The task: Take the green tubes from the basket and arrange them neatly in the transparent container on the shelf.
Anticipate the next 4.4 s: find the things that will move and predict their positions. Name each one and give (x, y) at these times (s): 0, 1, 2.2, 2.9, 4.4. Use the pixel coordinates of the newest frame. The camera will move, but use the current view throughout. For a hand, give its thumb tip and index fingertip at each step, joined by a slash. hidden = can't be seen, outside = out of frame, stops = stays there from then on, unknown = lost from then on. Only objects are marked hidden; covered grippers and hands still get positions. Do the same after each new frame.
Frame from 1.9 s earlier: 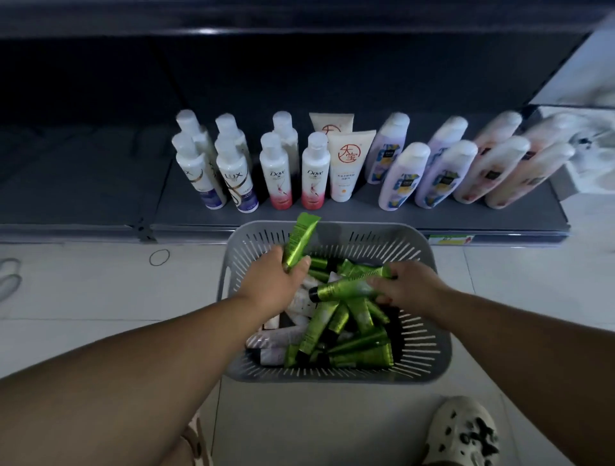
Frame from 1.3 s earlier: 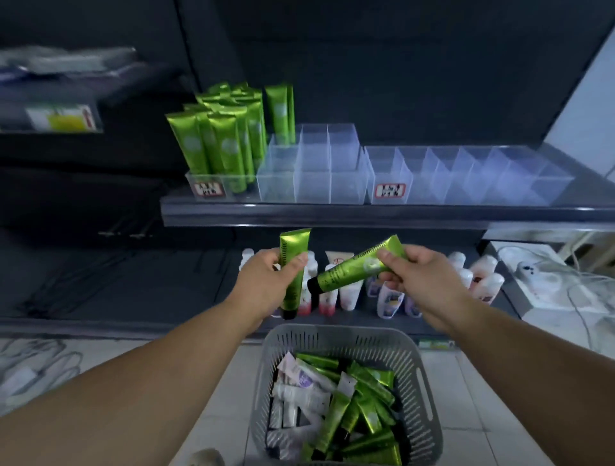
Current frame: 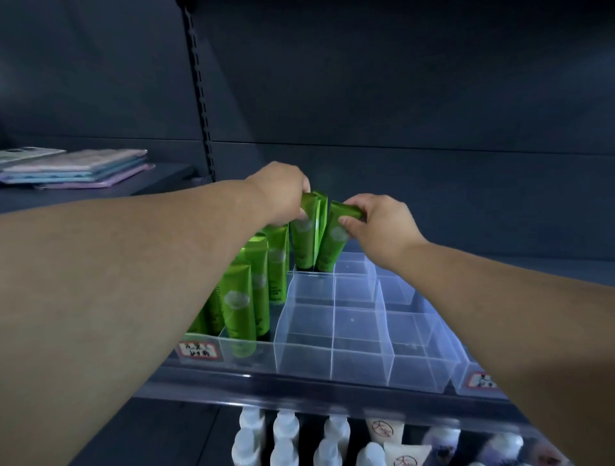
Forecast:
green tube with black cap: (306, 231) (303, 247) stops
left hand: (312, 215)/(306, 198) (293, 201)/(291, 214) outside outside outside
right hand: (344, 214)/(337, 214) (347, 223)/(337, 198) outside outside outside

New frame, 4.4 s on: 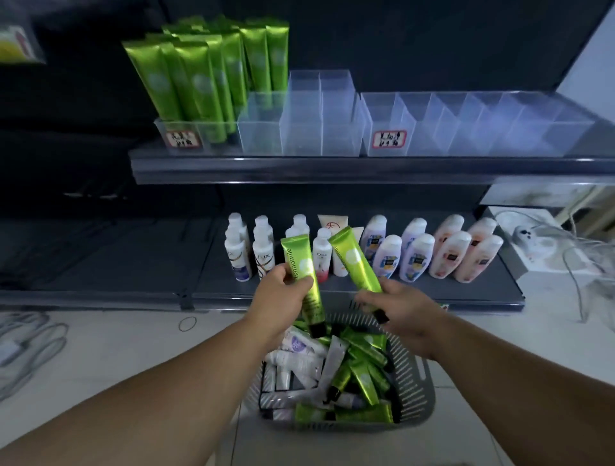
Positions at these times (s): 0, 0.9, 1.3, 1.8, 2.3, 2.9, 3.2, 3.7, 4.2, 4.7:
green tube with black cap: (306, 282) (244, 35) (236, 2) (236, 42) (247, 58) (249, 68) (254, 73) (251, 69) stops
green tube with black cap: (357, 270) (325, 67) outside (268, 34) (271, 63) (270, 62) (270, 75) (270, 69) stops
left hand: (311, 277)/(311, 271) (268, 23)/(254, 13) outside (246, 17)/(244, 5) (253, 21)/(253, 11) (242, 11)/(246, 12) (255, 20)/(259, 20) (235, 12)/outside (299, 183)/(301, 165) (300, 318)/(303, 300)
right hand: (356, 294)/(356, 294) (316, 82)/(320, 66) (279, 4)/outside (269, 36)/(269, 24) (273, 56)/(272, 46) (273, 53)/(270, 38) (271, 63)/(268, 51) (281, 53)/(293, 32) (309, 189)/(311, 171) (343, 326)/(346, 305)

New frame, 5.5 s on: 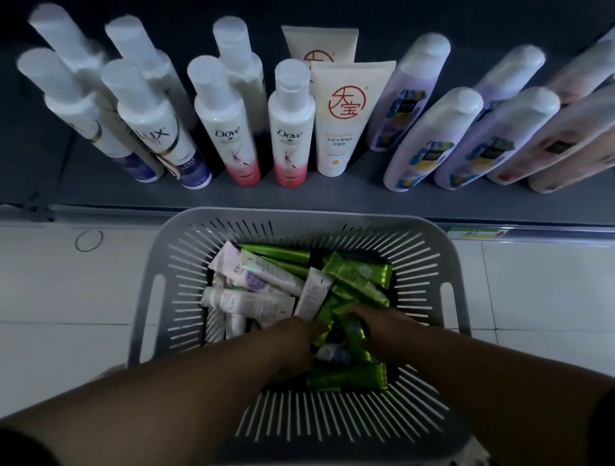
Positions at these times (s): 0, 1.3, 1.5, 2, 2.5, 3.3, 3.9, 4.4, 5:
green tube with black cap: (323, 332) (315, 295) (312, 276) hidden hidden hidden hidden hidden hidden
green tube with black cap: (355, 337) (361, 306) (369, 295) hidden hidden hidden hidden hidden hidden
left hand: (317, 349)/(329, 319) (319, 318)/(323, 322) (324, 286)/(317, 303) unknown
right hand: (355, 333)/(344, 310) (363, 286)/(355, 276) (374, 269)/(366, 235) unknown

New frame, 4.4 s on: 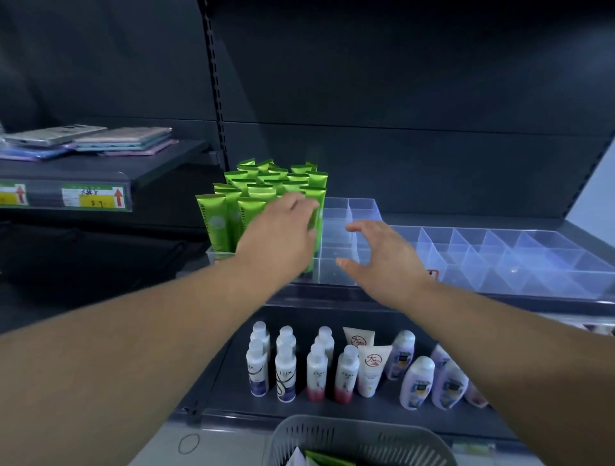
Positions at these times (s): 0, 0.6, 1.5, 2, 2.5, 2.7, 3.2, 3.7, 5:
green tube with black cap: hidden hidden outside outside outside outside (358, 447) (359, 457) (364, 204)
green tube with black cap: hidden outside outside outside outside outside outside (416, 441) (441, 220)
left hand: (316, 224)/(317, 192) (356, 421)/(345, 385) outside/(341, 447) outside/(336, 453) outside/(341, 462) outside/(348, 463) outside/(365, 459) outside/(373, 446) (353, 186)/(341, 179)
right hand: (339, 256)/(345, 225) (386, 437)/(384, 393) outside outside outside outside outside/(379, 457) (424, 434)/(425, 419) (462, 196)/(458, 181)

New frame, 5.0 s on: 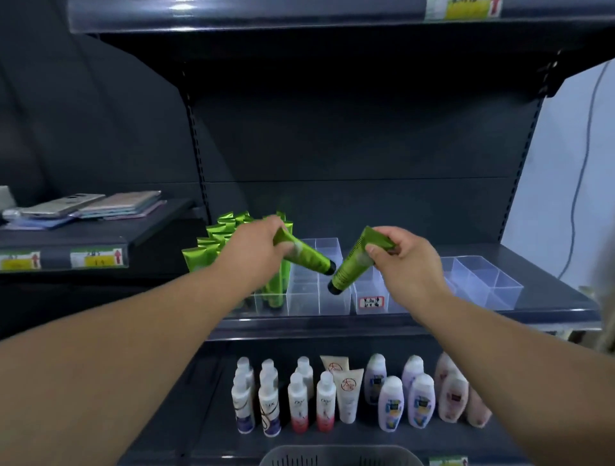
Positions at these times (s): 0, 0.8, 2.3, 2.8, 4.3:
green tube with black cap: (304, 253) (300, 211) (297, 228) (297, 228) hidden
green tube with black cap: (358, 260) (323, 217) (305, 233) (305, 233) hidden
left hand: (295, 240)/(287, 235) (296, 198)/(296, 197) (288, 206)/(296, 207) (298, 204)/(298, 195) outside/(315, 463)
right hand: (371, 242)/(364, 233) (331, 207)/(324, 199) (318, 219)/(307, 210) (317, 229)/(320, 212) outside

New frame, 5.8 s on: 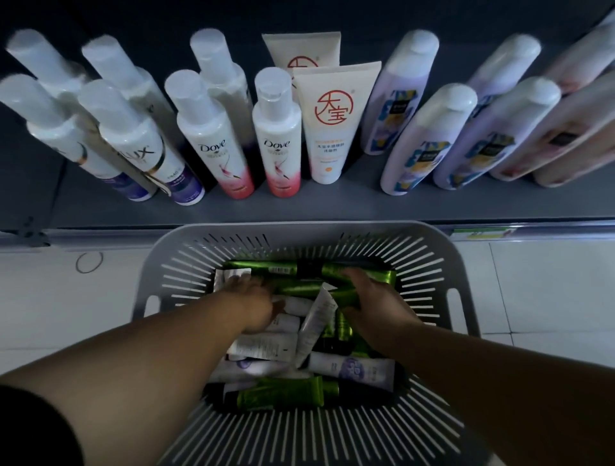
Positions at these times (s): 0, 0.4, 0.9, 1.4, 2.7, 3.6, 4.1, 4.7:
green tube with black cap: (301, 290) (321, 291) (324, 292) (323, 300) (261, 324) hidden hidden hidden
green tube with black cap: (344, 322) (351, 297) (353, 298) (361, 308) (398, 310) hidden hidden hidden
left hand: (285, 301)/(273, 283) (315, 298)/(316, 272) (307, 319)/(312, 290) (297, 326)/(305, 300) outside/(325, 359) unknown
right hand: (346, 302)/(337, 267) (352, 299)/(344, 267) (354, 300)/(348, 266) (360, 303)/(354, 270) (405, 315)/(402, 264) unknown

